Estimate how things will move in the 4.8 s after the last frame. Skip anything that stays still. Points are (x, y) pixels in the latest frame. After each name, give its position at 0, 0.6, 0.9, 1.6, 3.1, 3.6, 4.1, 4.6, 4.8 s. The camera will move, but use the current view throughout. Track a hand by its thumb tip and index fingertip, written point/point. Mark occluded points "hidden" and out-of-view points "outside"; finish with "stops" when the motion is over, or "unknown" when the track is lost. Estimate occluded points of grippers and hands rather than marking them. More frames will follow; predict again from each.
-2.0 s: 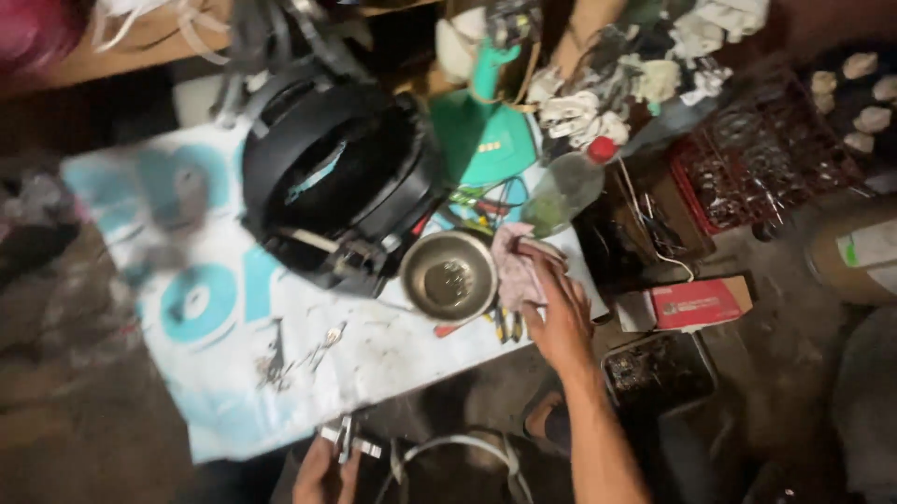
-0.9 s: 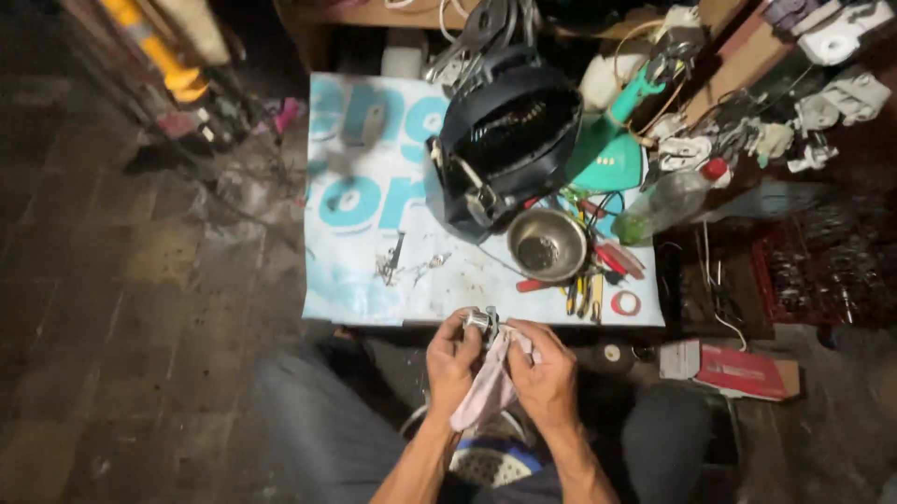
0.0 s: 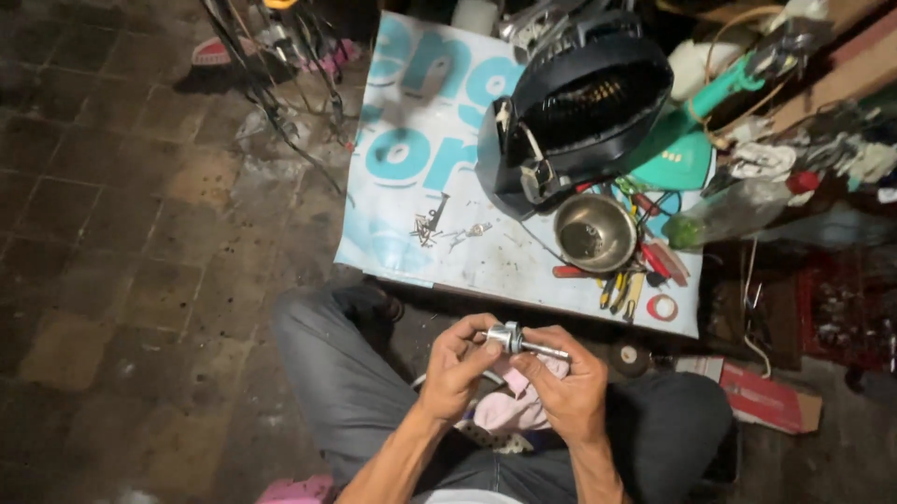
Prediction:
pink cloth: (513, 398) (531, 395) (541, 385) (535, 405) (530, 357) (519, 322) (512, 322) (496, 325) (450, 273)
metal rotor with shaft and bracket: (510, 339) (507, 330) (507, 334) (506, 335) (483, 261) stops
left hand: (499, 346)/(502, 335) (500, 336)/(518, 323) (498, 336)/(515, 329) (496, 340)/(509, 328) (474, 266)/(477, 249) (469, 273)/(464, 247) (490, 309)/(520, 317) (485, 310)/(493, 303) (424, 250)/(437, 248)
right hand: (514, 357)/(524, 335) (531, 355)/(538, 340) (557, 344)/(570, 330) (528, 373)/(544, 316) (561, 311)/(542, 310) (537, 306)/(551, 296) (529, 306)/(523, 298) (484, 340)/(483, 309) (483, 319)/(501, 283)

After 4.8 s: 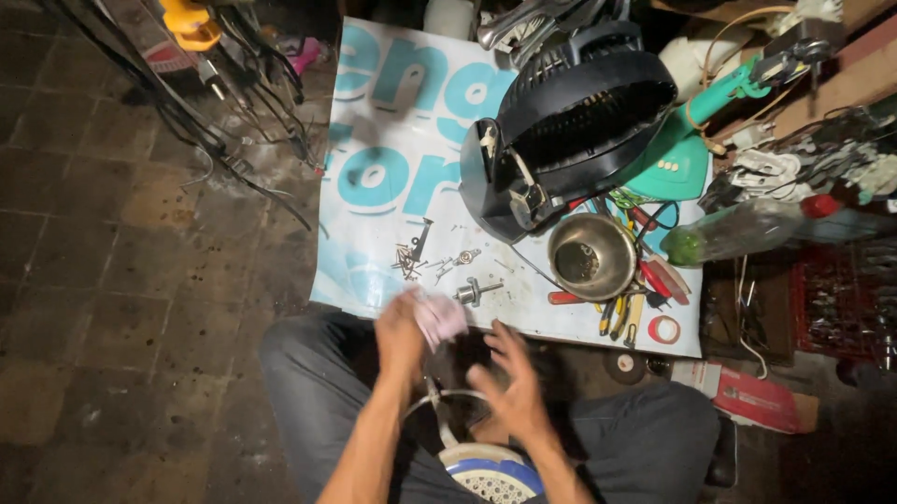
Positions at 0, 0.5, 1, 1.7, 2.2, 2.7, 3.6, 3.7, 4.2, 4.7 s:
pink cloth: (437, 316) (449, 200) (425, 196) stops
wired motor stator: (530, 207) (530, 207) (532, 204) (594, 196) (577, 190) (579, 193) (578, 195) (579, 194) (568, 198) (523, 190)
left hand: (407, 294)/(421, 287) (418, 207)/(400, 192) (419, 284)/(406, 263) (431, 278)/(417, 252) (444, 270)/(441, 249) (457, 267)/(452, 262) (466, 308)/(463, 278) (471, 301)/(464, 270) (551, 214)/(578, 158) (544, 218)/(545, 156)
right hand: (476, 370)/(494, 325) (490, 302)/(498, 292) (513, 228)/(559, 174) (577, 212)/(632, 169) (547, 206)/(616, 169) (547, 207)/(619, 178) (545, 210)/(619, 185) (546, 210)/(617, 184) (544, 215)/(598, 168) (472, 305)/(481, 276)

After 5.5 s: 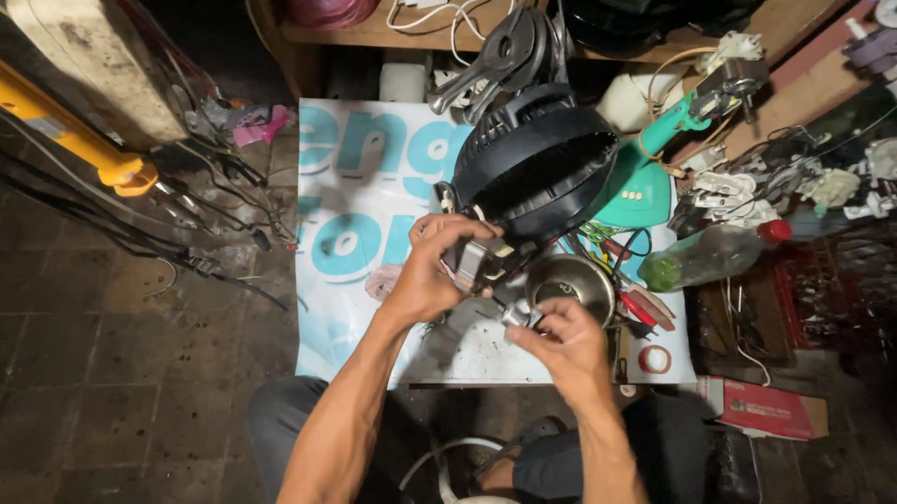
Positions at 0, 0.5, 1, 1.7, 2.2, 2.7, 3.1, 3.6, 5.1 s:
metal rotor with shaft and bracket: (520, 316) (518, 281) (515, 269) (518, 269) (525, 264) (521, 275) (509, 293) (471, 298) (425, 284)
wired motor stator: (479, 262) (492, 273) (495, 267) (502, 266) (512, 259) (521, 273) (508, 288) (472, 290) (434, 280)
left hand: (506, 301)/(492, 236) (504, 305)/(509, 245) (514, 292)/(509, 237) (512, 289)/(516, 236) (503, 291)/(517, 231) (488, 289)/(525, 250) (472, 292)/(500, 249) (463, 312)/(458, 281) (408, 281)/(419, 270)
right hand: (504, 335)/(534, 307) (507, 296)/(543, 273) (498, 284)/(531, 254) (505, 285)/(532, 252) (509, 290)/(539, 239) (524, 287)/(541, 263) (518, 297)/(524, 305) (473, 307)/(480, 317) (461, 329)/(466, 325)

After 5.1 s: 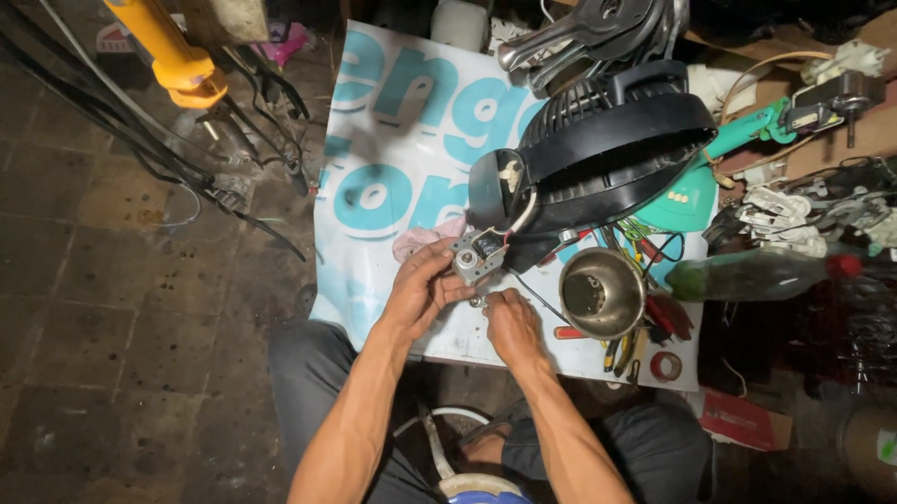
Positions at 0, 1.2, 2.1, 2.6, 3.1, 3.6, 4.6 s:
metal rotor with shaft and bracket: (468, 259) (484, 270) (478, 270) stops
left hand: (451, 253)/(461, 242) (471, 273)/(473, 254) (471, 271)/(471, 253) (477, 273)/(467, 249) (468, 279)/(450, 246) (474, 279)/(462, 250) (477, 284)/(437, 238)
right hand: (485, 308)/(489, 303) (501, 278)/(502, 278) (493, 284)/(492, 277) (487, 285)/(489, 263) (496, 286)/(495, 261) stops

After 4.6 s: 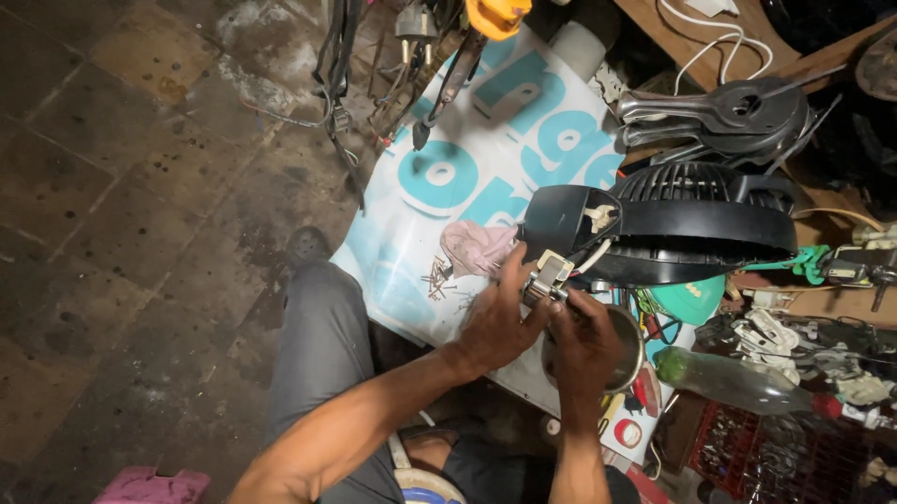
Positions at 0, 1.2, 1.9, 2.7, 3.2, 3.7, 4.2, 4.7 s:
red-handled screwdriver: hidden hidden hidden (562, 375) (562, 375) (565, 382) (574, 412) (536, 369)
left hand: (548, 303)/(525, 244) (537, 283)/(531, 256) (549, 287)/(541, 251) (538, 279)/(532, 264) (542, 278)/(532, 264) (540, 273)/(532, 277) (539, 283)/(535, 277) (544, 298)/(538, 280)
right hand: (558, 307)/(572, 291) (553, 301)/(581, 269) (542, 295)/(572, 271) (584, 441)/(584, 437) (576, 366)/(583, 389) (563, 378)/(574, 383) (570, 420)/(587, 400) (560, 335)/(548, 337)

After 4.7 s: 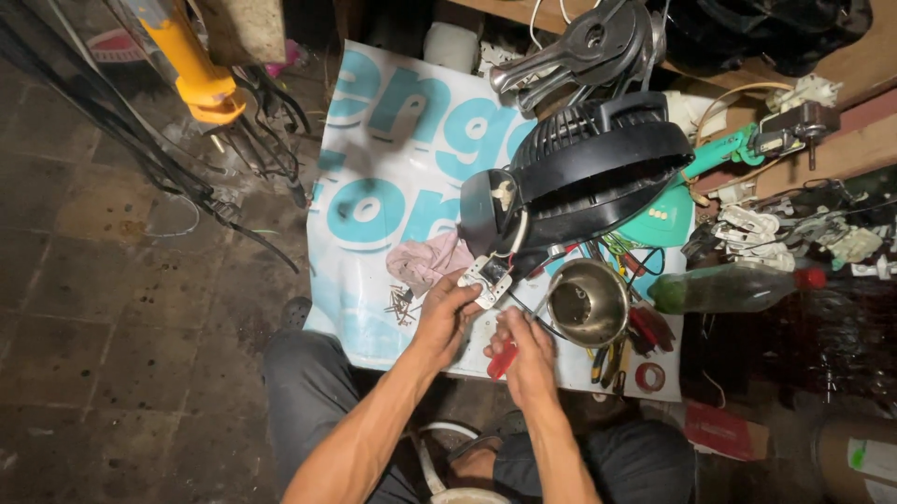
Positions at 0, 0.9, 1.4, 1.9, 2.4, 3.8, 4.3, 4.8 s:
wired motor stator: (486, 280) (489, 279) (473, 265) (474, 267) (479, 267) stops
red-handled screwdriver: (505, 356) (489, 348) (510, 308) (503, 295) (510, 294) (506, 292) (505, 289) (513, 289)
left hand: (481, 288)/(475, 272) (490, 287)/(479, 271) (484, 284)/(466, 260) (488, 293)/(468, 264) (490, 291)/(471, 264) (487, 297)/(456, 244) stops
right hand: (508, 316)/(501, 321) (501, 297)/(479, 320) (520, 331)/(517, 310) (510, 315)/(507, 302) (515, 318)/(518, 305) (503, 319)/(511, 311) (500, 319)/(511, 308) (511, 308)/(509, 311)

